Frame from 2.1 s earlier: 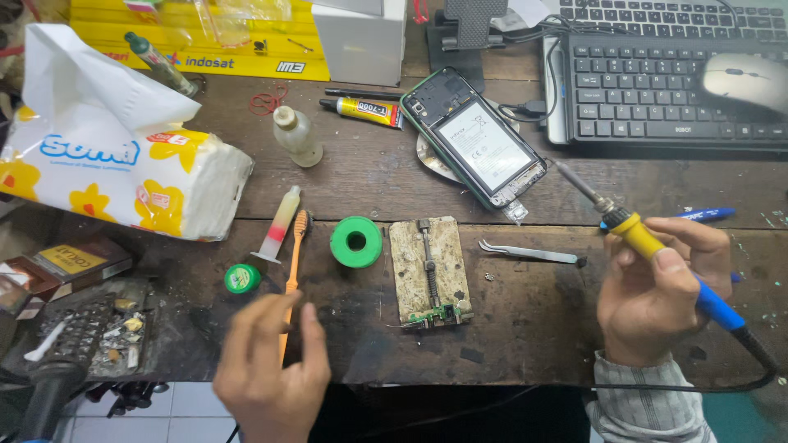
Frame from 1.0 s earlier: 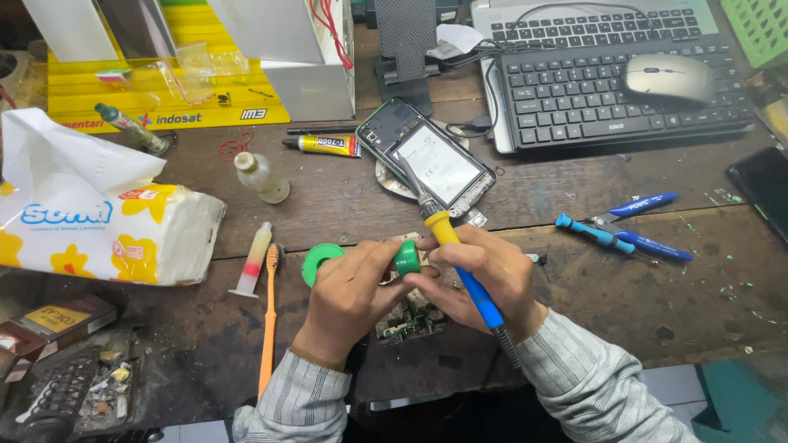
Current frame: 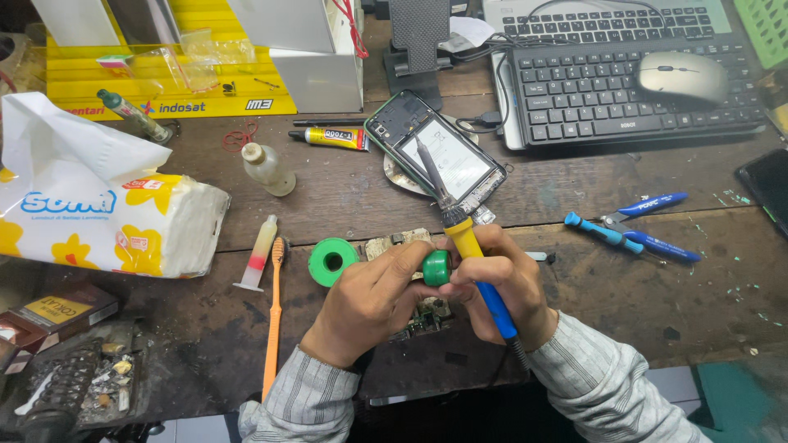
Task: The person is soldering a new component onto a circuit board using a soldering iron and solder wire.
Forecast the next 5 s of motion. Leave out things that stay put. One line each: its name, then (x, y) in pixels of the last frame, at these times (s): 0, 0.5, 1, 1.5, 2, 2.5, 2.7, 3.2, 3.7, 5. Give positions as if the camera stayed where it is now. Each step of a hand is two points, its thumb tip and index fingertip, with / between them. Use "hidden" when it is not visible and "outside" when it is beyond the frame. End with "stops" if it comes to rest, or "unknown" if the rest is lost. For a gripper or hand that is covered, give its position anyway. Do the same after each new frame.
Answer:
blue and yellow soldering iron: (467, 244) (462, 238) (467, 223) (459, 223) (453, 223) (456, 223) (453, 220) (464, 223) (498, 226) (561, 246)
small green solder paste jar: (432, 268) (415, 259) (426, 259) (420, 259) (419, 261) (419, 260) (419, 260) (419, 258) (359, 225) (344, 210)
small green jar lid: (442, 267) (429, 260) (440, 258) (433, 257) (432, 258) (431, 257) (431, 256) (436, 254) (454, 245) (377, 223)
left hand: (433, 277)/(432, 244) (426, 278)/(430, 237) (430, 271)/(423, 238) (425, 274)/(416, 240) (425, 273)/(422, 242) (421, 274)/(414, 243) (422, 276)/(414, 246) (426, 275)/(412, 245) (358, 242)/(370, 216) (336, 225)/(351, 205)
right hand: (448, 280)/(458, 276) (439, 280)/(450, 264) (436, 293)/(459, 247) (436, 288)/(449, 246) (436, 278)/(447, 247) (436, 277)/(453, 249) (439, 275)/(450, 242) (439, 276)/(459, 251) (449, 265)/(490, 256) (493, 272)/(520, 277)

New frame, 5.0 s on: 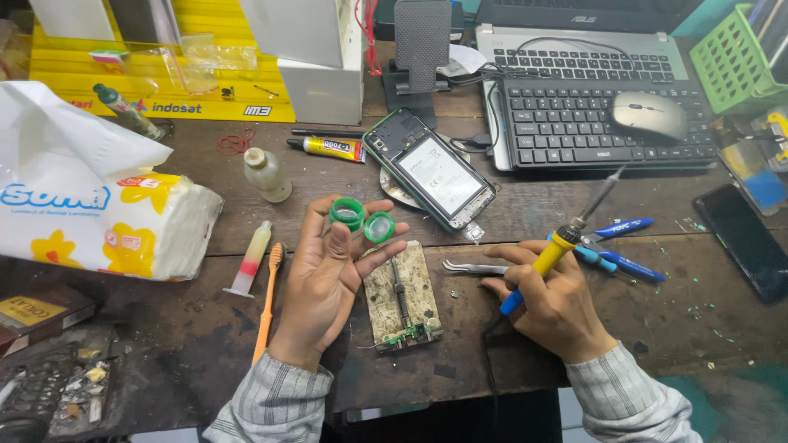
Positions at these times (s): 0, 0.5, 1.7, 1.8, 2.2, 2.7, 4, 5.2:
blue and yellow soldering iron: (550, 256) (588, 244) (543, 230) (544, 230) (539, 227) (533, 214) (538, 227) (499, 214)
small green solder paste jar: (347, 214) (354, 223) (410, 284) (410, 282) (410, 284) (412, 281) (412, 284) (416, 272)
small green jar lid: (379, 228) (370, 248) hidden hidden hidden hidden hidden hidden
curved metal tweezers: (485, 269) (506, 250) (442, 265) (441, 265) (440, 262) (442, 265) (441, 265) (448, 271)
left hand: (338, 228)/(352, 210) (346, 231)/(363, 217) (389, 282)/(429, 290) (390, 282)/(425, 293) (392, 283)/(427, 292) (396, 284)/(431, 277) (397, 287)/(429, 288) (403, 277)/(434, 253)
right hand: (486, 280)/(511, 285) (521, 271)/(535, 276) (462, 265)/(456, 260) (460, 270)/(456, 262) (457, 268)/(454, 260) (456, 274)/(462, 260) (450, 275)/(456, 260) (423, 298)/(443, 258)

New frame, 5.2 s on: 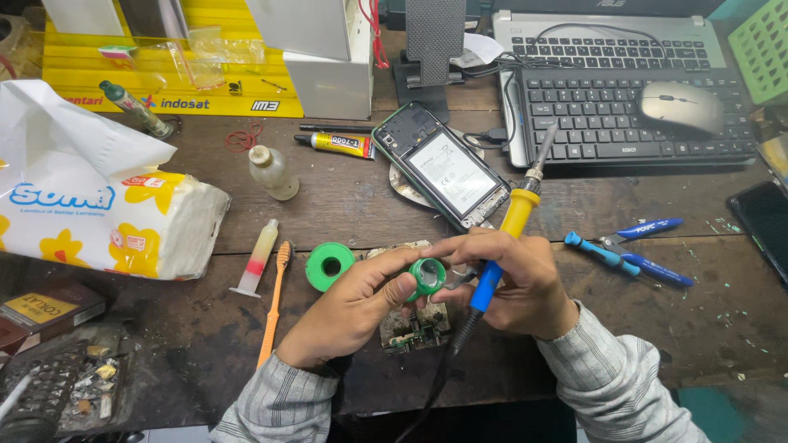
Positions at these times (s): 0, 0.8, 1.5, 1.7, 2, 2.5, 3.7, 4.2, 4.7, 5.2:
blue and yellow soldering iron: (516, 218) (523, 222) (523, 232) (570, 230) (654, 306) (532, 408) (499, 404) stops
small green solder paste jar: (427, 276) (463, 267) stops
curved metal tweezers: (461, 276) (445, 264) (432, 254) (385, 243) (362, 344) (385, 367) (379, 364) (379, 363) (379, 363) (370, 345)
green solder wire spool: (330, 266) (307, 241) (305, 249) stops
left hand: (414, 280)/(446, 255) (365, 236)/(362, 190) (449, 261)/(445, 248) (383, 245)/(397, 238) (363, 367)/(354, 337) (391, 370)/(386, 364) (389, 363)/(377, 373) (388, 364)/(371, 377) (388, 363)/(374, 373) (376, 350)/(368, 349)
right hand: (434, 303)/(456, 261) (469, 287)/(464, 247) (440, 273)/(456, 261) (506, 282)/(514, 249) (695, 359)/(703, 304) (541, 420)/(544, 400) (502, 409)/(503, 401) stops

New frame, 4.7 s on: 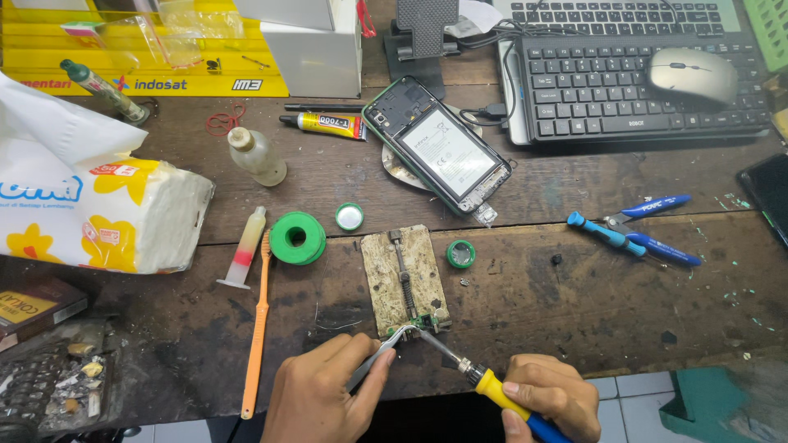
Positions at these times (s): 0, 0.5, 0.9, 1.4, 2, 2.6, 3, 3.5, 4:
blue and yellow soldering iron: (499, 393) (498, 395) (494, 396) (502, 411) (483, 413) (480, 413) stops
curved metal tweezers: (378, 353) (367, 336) stops
left hand: (387, 353)/(373, 363) (374, 341)/(366, 340) stops
right hand: (503, 400)/(504, 389) (502, 402)/(501, 391) (496, 402)/(497, 391) (498, 426)/(500, 393) (477, 425)/(484, 402) (476, 407)/(485, 414) (477, 417)/(482, 408) (472, 425)/(477, 410) (475, 414)/(477, 408)

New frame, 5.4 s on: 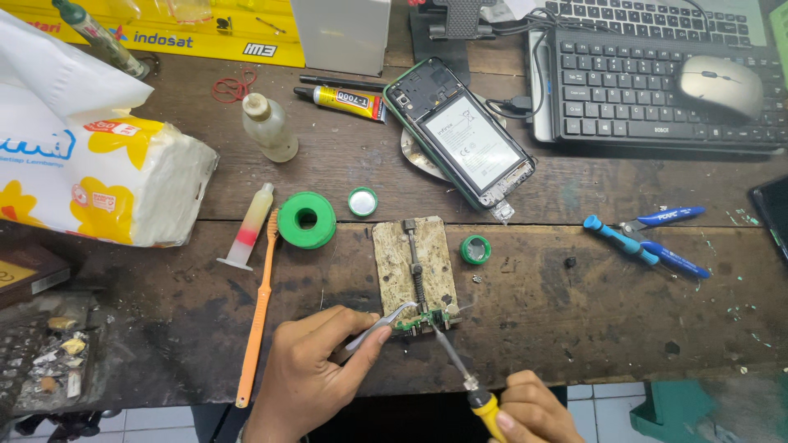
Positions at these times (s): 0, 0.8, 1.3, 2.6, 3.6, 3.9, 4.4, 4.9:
blue and yellow soldering iron: (490, 416) (540, 329) (534, 328) stops
right hand: (482, 428)/(494, 410) (558, 343)/(538, 323) (550, 339)/(531, 319) stops

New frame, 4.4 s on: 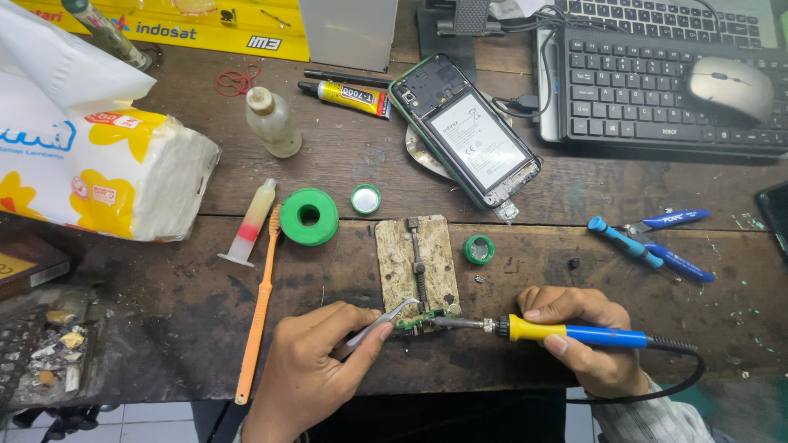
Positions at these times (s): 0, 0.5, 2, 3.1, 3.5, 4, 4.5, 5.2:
blue and yellow soldering iron: (534, 330) (535, 329) (537, 330) (537, 331) (551, 328) (534, 323) stops
right hand: (549, 339)/(530, 321) (550, 340)/(530, 319) (553, 338)/(532, 319) (554, 340)/(533, 321) (571, 341)/(549, 320) (553, 331)/(532, 316) stops

